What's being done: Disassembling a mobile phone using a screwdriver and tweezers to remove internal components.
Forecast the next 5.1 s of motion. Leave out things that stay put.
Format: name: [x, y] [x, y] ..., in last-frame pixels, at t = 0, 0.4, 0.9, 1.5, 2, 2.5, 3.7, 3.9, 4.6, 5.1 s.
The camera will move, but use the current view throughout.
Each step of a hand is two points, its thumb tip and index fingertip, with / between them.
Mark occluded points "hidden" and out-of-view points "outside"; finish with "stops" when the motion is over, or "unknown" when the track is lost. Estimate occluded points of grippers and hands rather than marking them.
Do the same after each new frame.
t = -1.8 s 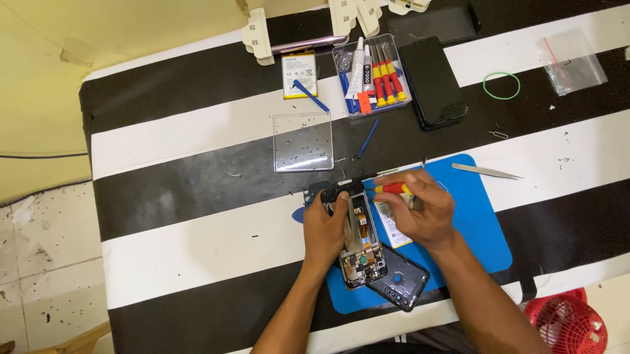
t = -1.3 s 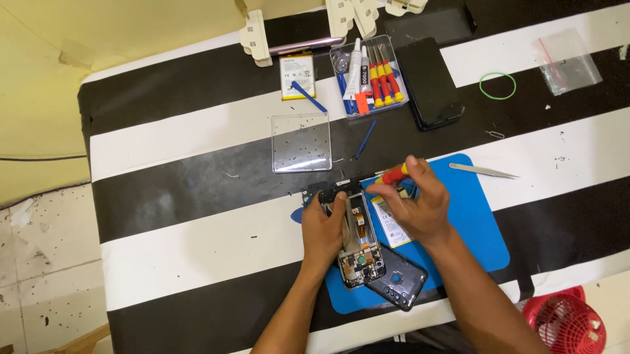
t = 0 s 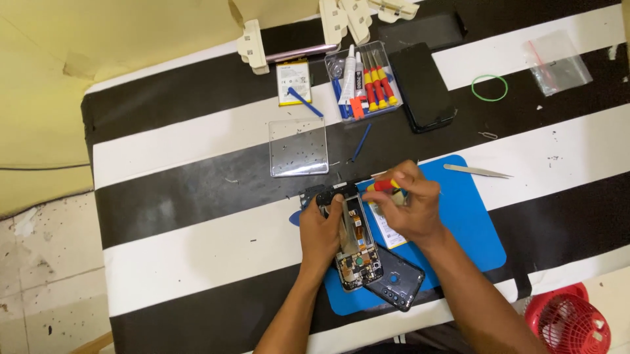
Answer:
opened phone chassis with exposed circuits: [352, 237] [354, 238] [354, 237] [355, 239] [354, 242] [353, 241] [308, 223] [301, 222] [312, 225] [312, 221]
red and yellow screwdriver: [382, 185] [380, 181] [384, 180] [383, 183] [380, 184] [380, 185] hidden hidden [434, 214] [434, 214]
silver metal tweezers: [475, 171] [475, 171] [475, 171] [475, 171] [475, 171] [475, 171] [475, 171] [475, 171] [470, 174] [380, 136]
left hand: [337, 195]/[341, 207] [338, 195]/[343, 208] [340, 196]/[343, 208] [342, 196]/[345, 208] [341, 196]/[344, 211] [339, 195]/[341, 209] [285, 186]/[292, 201] [277, 181]/[286, 196] [286, 192]/[296, 198] [289, 183]/[296, 204]
right hand: [372, 194]/[392, 175] [369, 191]/[390, 167] [377, 188]/[402, 171] [376, 190]/[392, 168] [373, 189]/[390, 168] [374, 190]/[398, 170] [354, 160]/[353, 156] [350, 164]/[346, 160] [474, 180]/[472, 175] [366, 148]/[370, 140]

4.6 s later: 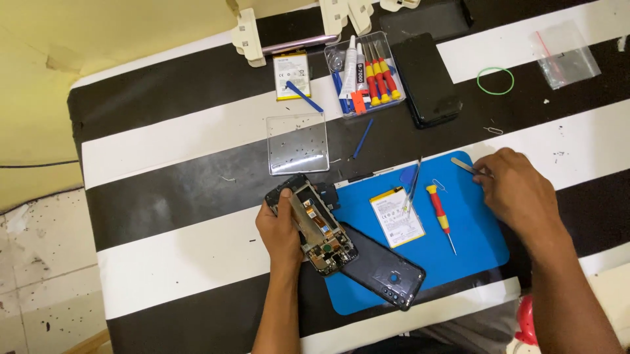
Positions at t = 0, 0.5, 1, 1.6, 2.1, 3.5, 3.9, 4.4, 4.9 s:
opened phone chassis with exposed circuits: [312, 225] [312, 223] [314, 221] [315, 221] [316, 222] [341, 236] stops
silver metal tweezers: [474, 170] [382, 133] [336, 155] [335, 154] [336, 154] [394, 187] stops
left hand: [285, 192]/[295, 198] [288, 184]/[296, 206] [289, 186]/[299, 201] [291, 187]/[300, 199] [292, 187]/[301, 197] [332, 193]/[336, 203] [332, 192]/[335, 205] stops
right hand: [478, 177]/[476, 171] [368, 145]/[371, 138] [328, 156]/[338, 153] [331, 154]/[339, 152] [330, 153]/[340, 152] [390, 185]/[398, 181] [392, 185]/[401, 182] [389, 187]/[397, 183] [387, 188]/[395, 184]

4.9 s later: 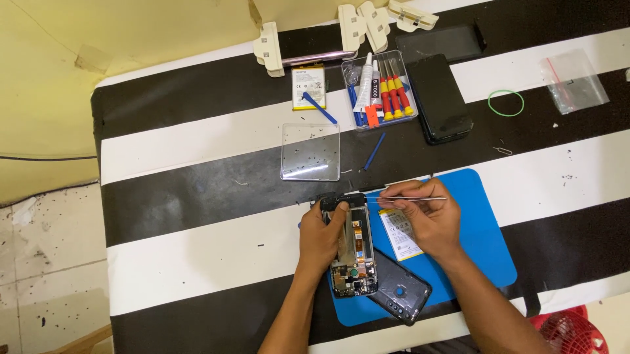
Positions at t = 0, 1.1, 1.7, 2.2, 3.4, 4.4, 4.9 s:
red and yellow screwdriver: [449, 229] [449, 229] [449, 229] [446, 221] [404, 176] [397, 186] [385, 198]
silver metal tweezers: [409, 199] [404, 187] [498, 184] [500, 234] stops
right hand: [398, 200]/[406, 196] [397, 179]/[397, 176] [468, 185]/[474, 184] [444, 226]/[452, 201] [402, 182]/[427, 154] [387, 193]/[416, 173] [375, 207]/[399, 196]

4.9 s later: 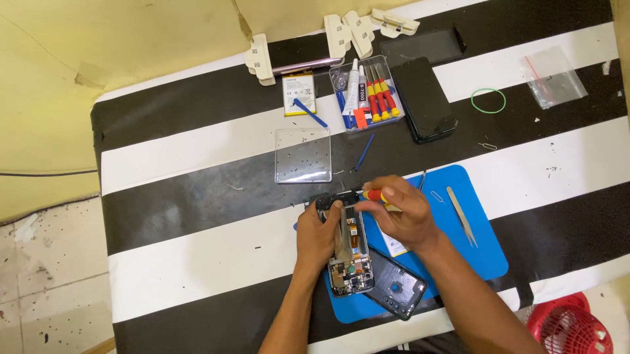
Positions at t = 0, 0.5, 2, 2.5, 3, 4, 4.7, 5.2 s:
red and yellow screwdriver: [374, 195] [371, 193] [383, 181] [376, 184] [384, 176] [375, 181] [385, 180] [377, 184]
right hand: [364, 204]/[384, 191] [363, 200]/[374, 186] [374, 191]/[389, 171] [371, 187]/[381, 171] [377, 183]/[397, 163] [371, 191]/[387, 171] [374, 193]/[397, 169] [370, 193]/[383, 171]

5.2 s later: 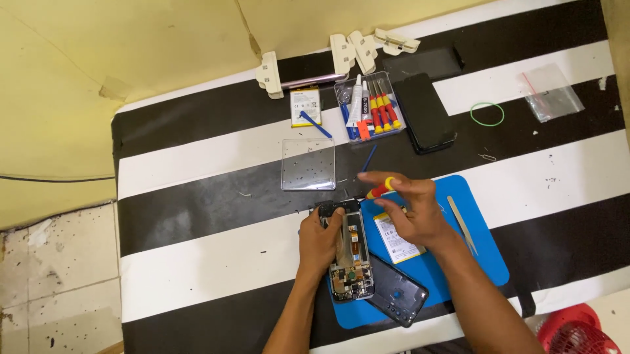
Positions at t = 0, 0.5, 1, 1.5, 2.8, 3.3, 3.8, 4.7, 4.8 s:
red and yellow screwdriver: [378, 191] [380, 192] [377, 190] [455, 207] [411, 228] stops
silver metal tweezers: [463, 225] [463, 225] [463, 225] hidden [461, 222] [401, 181] [353, 152] [342, 161] [342, 161]
right hand: [371, 200]/[383, 178] [374, 197]/[379, 181] [364, 195]/[377, 179] [437, 225]/[451, 179] [458, 232]/[467, 232] [403, 200]/[409, 192] [334, 159]/[339, 151] [331, 162]/[337, 162] [331, 162]/[336, 161]

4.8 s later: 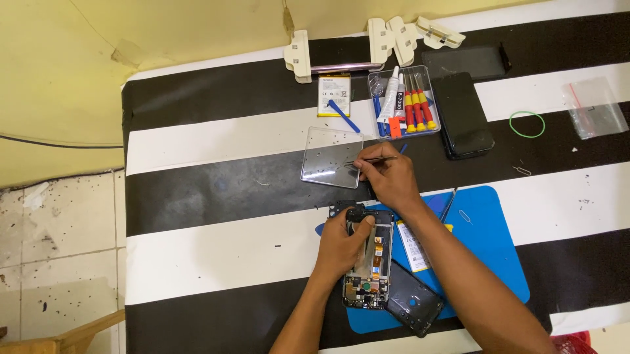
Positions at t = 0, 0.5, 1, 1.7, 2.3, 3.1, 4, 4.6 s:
silver metal tweezers: [373, 160] [374, 159] [435, 172] [406, 235] [423, 209] [396, 189] [395, 188] [408, 182]
right hand: [358, 159]/[364, 159] [360, 157]/[366, 159] [400, 169]/[409, 171] [383, 221]/[388, 224] [399, 208]/[410, 209] [379, 191]/[384, 187] [380, 190]/[385, 185] [391, 183]/[397, 178]

